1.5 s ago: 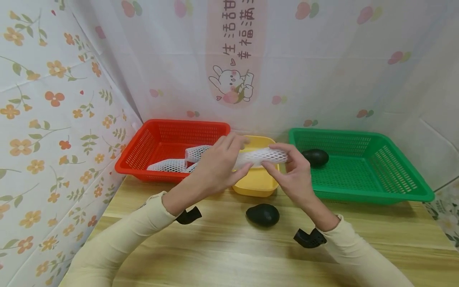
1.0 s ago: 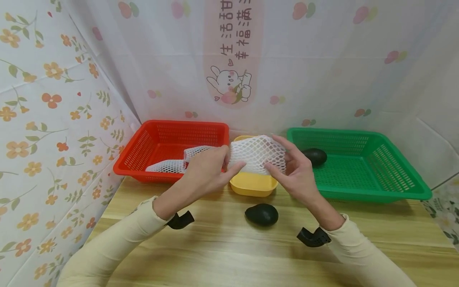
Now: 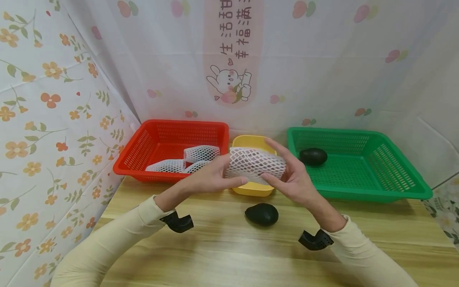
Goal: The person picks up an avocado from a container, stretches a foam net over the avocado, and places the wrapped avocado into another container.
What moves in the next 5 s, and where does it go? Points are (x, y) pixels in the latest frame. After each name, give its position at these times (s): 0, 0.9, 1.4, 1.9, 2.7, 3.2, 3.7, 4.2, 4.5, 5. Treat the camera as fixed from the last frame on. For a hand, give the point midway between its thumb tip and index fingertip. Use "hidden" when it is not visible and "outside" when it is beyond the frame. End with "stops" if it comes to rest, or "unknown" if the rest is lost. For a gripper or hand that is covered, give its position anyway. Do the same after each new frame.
white foam net sleeve: (255, 164) (250, 165) (243, 155) (240, 155) (237, 157) stops
left hand: (252, 170) (250, 162) (239, 154) (238, 154) stops
right hand: (266, 159) (253, 179) (274, 166) (276, 180) (269, 208) (269, 213) (267, 216) (265, 217) (264, 217) (263, 211)

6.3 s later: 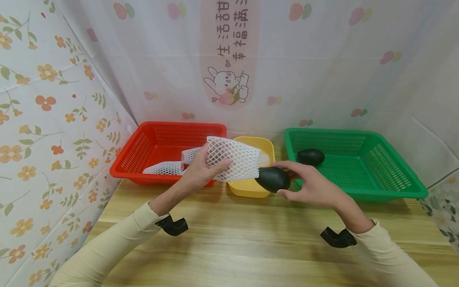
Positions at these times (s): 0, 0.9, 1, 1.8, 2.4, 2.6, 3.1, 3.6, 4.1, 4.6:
white foam net sleeve: (233, 159) (234, 160) (235, 160) (242, 163) (245, 163) (246, 163) (248, 163) stops
dark green avocado: (273, 179) (278, 166) (276, 167) (264, 168) (257, 165) (254, 166) (248, 167) (244, 168) (245, 169) (248, 169)
left hand: (231, 154) (233, 155) (234, 156) (243, 165) (249, 168) (250, 169) (252, 170) (251, 169) (250, 170) (252, 173)
right hand: (278, 181) (286, 170) (284, 170) (271, 170) (268, 168) (267, 168) (267, 171) (271, 166) (267, 160) (253, 168)

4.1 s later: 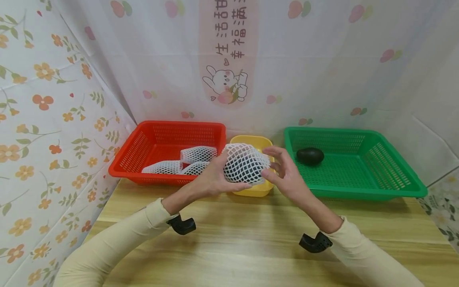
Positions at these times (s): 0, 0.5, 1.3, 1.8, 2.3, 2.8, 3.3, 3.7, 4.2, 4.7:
white foam net sleeve: (246, 163) (247, 165) (250, 164) (247, 167) (245, 171) (244, 172) (225, 166) (207, 156) (189, 149) (181, 144)
dark green avocado: (243, 168) (246, 168) (251, 166) (249, 168) (247, 171) (245, 172) (225, 167) (205, 157) (188, 149) (179, 144)
left hand: (249, 169) (250, 172) (240, 166) (239, 158) (255, 174) (251, 175) (233, 168) (214, 159) (196, 152) (186, 147)
right hand: (266, 159) (252, 167) (258, 167) (256, 169) (248, 170) (245, 172) (270, 164) (294, 157) (311, 153) (318, 153)

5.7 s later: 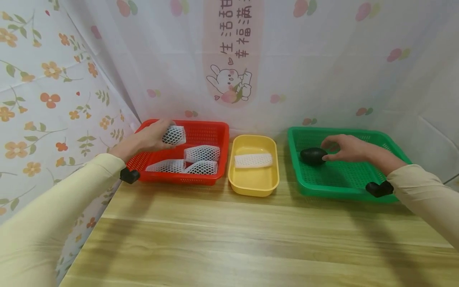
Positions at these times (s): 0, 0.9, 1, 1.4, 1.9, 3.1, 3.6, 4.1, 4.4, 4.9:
white foam net sleeve: (171, 136) (170, 142) (171, 144) (174, 148) (172, 150) (167, 152) stops
dark green avocado: (171, 136) (170, 142) (171, 144) (174, 148) (172, 150) (168, 152) stops
dark green avocado: (314, 156) (314, 156) (314, 156) (314, 156) (314, 156) (312, 154) (312, 154) (315, 148) (320, 141) (316, 132)
left hand: (177, 138) (175, 144) (176, 146) (178, 147) (179, 151) (252, 193) (252, 189) stops
right hand: (325, 154) (324, 152) (324, 151) (323, 149) (319, 151) (314, 155) (313, 155) (317, 151) (321, 145) (315, 136)

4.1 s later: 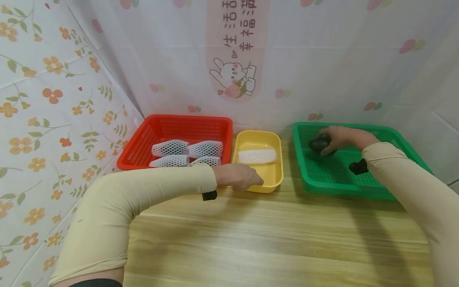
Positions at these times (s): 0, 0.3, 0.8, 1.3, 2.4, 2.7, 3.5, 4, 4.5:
dark green avocado: (321, 144) (326, 137) (322, 128) (309, 140) (278, 207) (276, 213) (270, 218) stops
left hand: (258, 186) (259, 186) (258, 186) (258, 186) (257, 187) (258, 187) (258, 187) (259, 186) (268, 161)
right hand: (322, 147) (328, 140) (321, 131) (308, 145) (278, 210) (275, 215) (270, 219) stops

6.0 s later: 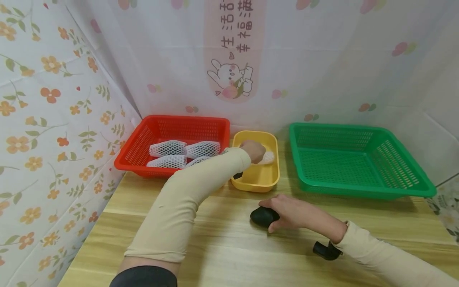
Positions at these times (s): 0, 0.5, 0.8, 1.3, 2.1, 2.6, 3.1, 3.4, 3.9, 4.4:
white foam net sleeve: (263, 158) (264, 148) (259, 148) (235, 158) (234, 161) (243, 156) (248, 157) (250, 153) (253, 151) (250, 158)
left hand: (259, 157) (261, 147) (256, 145) (229, 159) (228, 165) (238, 160) (246, 157) (247, 149) (235, 156) (243, 163)
right hand: (266, 220) (267, 220) (267, 219) (267, 217) (273, 194) (265, 163) (257, 166) (261, 161) (264, 161) (262, 166)

